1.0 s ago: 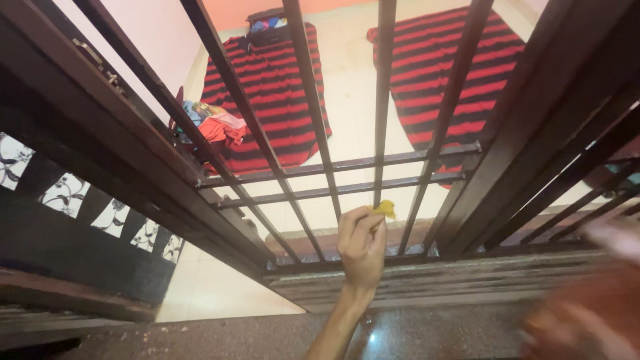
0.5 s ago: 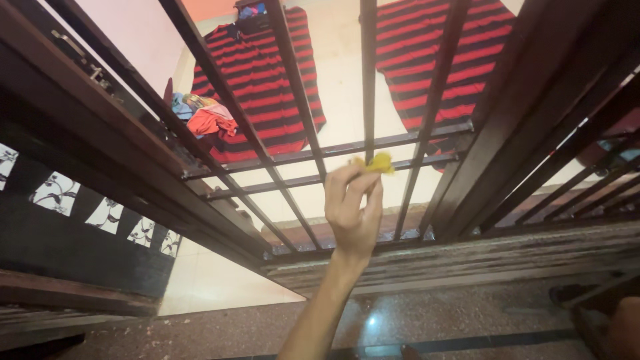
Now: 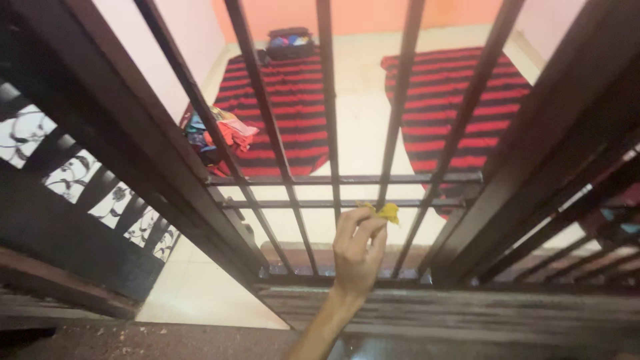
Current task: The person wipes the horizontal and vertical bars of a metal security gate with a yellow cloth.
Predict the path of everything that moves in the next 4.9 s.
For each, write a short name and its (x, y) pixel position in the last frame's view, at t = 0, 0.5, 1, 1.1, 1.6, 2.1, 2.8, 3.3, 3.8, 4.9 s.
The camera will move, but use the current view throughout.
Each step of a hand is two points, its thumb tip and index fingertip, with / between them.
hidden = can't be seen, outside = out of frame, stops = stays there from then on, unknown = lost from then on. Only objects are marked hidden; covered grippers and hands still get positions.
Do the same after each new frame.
small yellow cloth: (387, 212) (398, 170) (398, 179) (399, 181) (385, 182) (392, 193) (391, 189) (395, 186) (386, 190) (393, 206)
left hand: (382, 226)/(380, 221) (389, 197)/(388, 191) (391, 198)/(389, 192) (392, 198)/(388, 194) (385, 198)/(380, 196) (390, 207)/(389, 205) (392, 204)/(389, 201) (392, 201)/(390, 199) (389, 201)/(383, 201) (392, 214)/(387, 214)
right hand: (595, 314)/(625, 301) (607, 333)/outside (515, 257)/(565, 227) (490, 220)/(540, 188) (418, 193)/(443, 175) (420, 193)/(440, 174) (423, 191)/(444, 172) (423, 195)/(445, 176) (423, 194)/(450, 173) (422, 191)/(450, 176)

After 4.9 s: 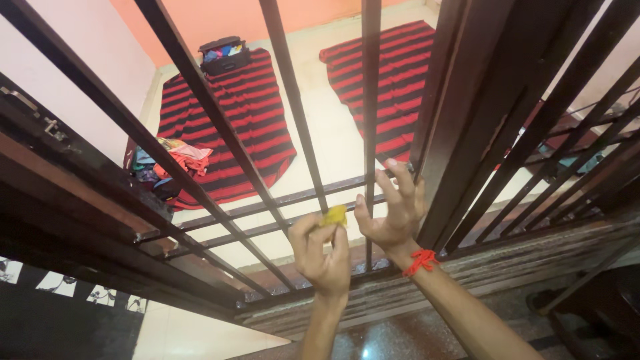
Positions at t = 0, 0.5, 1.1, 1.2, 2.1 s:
small yellow cloth: (336, 215) (332, 210) (338, 229) (333, 212) (363, 221)
left hand: (338, 223)/(331, 225) (334, 218)/(327, 219) (337, 235)/(334, 233) (334, 221)/(329, 221) (351, 247)/(351, 233)
right hand: (362, 192)/(381, 174) (360, 196)/(375, 188) (361, 198)/(377, 200) (361, 198)/(376, 200) (364, 254)/(363, 229)

